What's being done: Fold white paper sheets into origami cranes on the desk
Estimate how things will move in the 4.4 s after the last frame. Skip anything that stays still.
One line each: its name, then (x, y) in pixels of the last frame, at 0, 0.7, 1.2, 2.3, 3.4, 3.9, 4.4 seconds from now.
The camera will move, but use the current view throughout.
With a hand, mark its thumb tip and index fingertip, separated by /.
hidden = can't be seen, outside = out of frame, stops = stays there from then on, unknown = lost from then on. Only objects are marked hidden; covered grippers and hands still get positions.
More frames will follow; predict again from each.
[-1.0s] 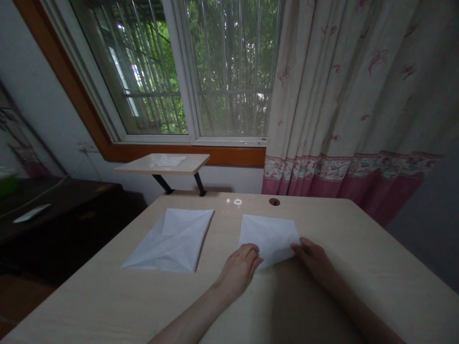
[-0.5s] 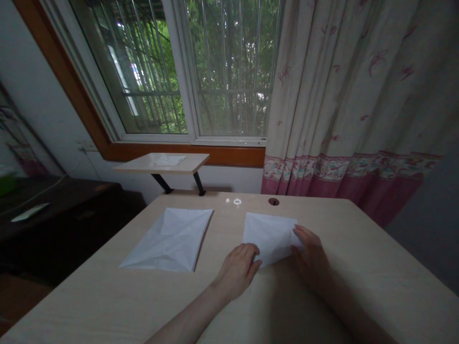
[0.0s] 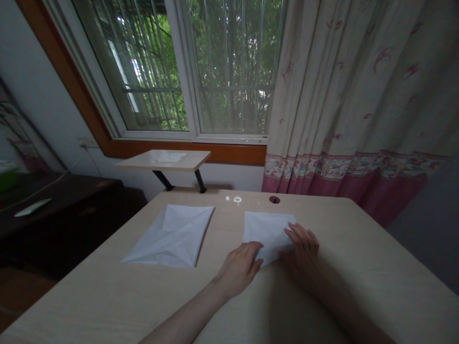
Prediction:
left hand: (260, 261)/(264, 249) (265, 271)/(273, 262) (268, 277)/(274, 260) (271, 282)/(278, 264) (268, 279)/(273, 257) (268, 277)/(272, 256) (266, 271)/(271, 256)
right hand: (284, 249)/(287, 232) (282, 246)/(296, 225) (284, 247)/(292, 225) (283, 248)/(289, 226) (286, 250)/(288, 254) stops

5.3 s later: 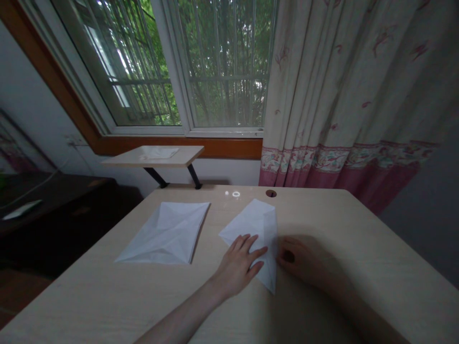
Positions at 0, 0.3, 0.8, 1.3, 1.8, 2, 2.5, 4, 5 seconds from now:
right hand: (283, 257)/(282, 261) (282, 267)/(285, 271) (281, 276)/(286, 278) (284, 291)/(287, 292) (276, 292)/(285, 286) (275, 265)/(283, 270) (281, 247)/(277, 252) (283, 241)/(277, 238) (293, 240)/(280, 230)

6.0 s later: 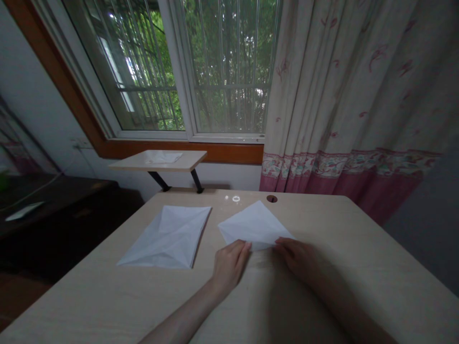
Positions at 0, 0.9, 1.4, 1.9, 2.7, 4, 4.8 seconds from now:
folded white origami paper: (257, 229) (250, 235) (253, 236) (262, 234) (264, 234) (273, 246) (275, 248)
left hand: (248, 245)/(248, 257) (236, 237)/(237, 238) (247, 252)/(253, 243) (252, 250)/(257, 242) (252, 254)/(258, 245) (255, 262)/(259, 254) (256, 263)/(261, 256)
right hand: (280, 246)/(276, 244) (277, 245)/(279, 252) (277, 248)/(278, 257) (276, 252)/(275, 260) (274, 255)/(270, 248) (274, 268)/(270, 274) (273, 255)/(275, 261)

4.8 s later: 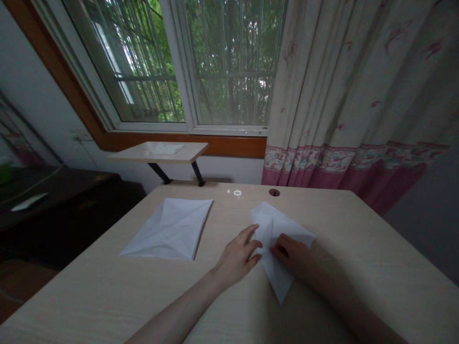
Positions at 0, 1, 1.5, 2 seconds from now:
left hand: (258, 256)/(263, 249) (255, 249)/(254, 246) (256, 254)/(255, 242) (257, 257)/(257, 238)

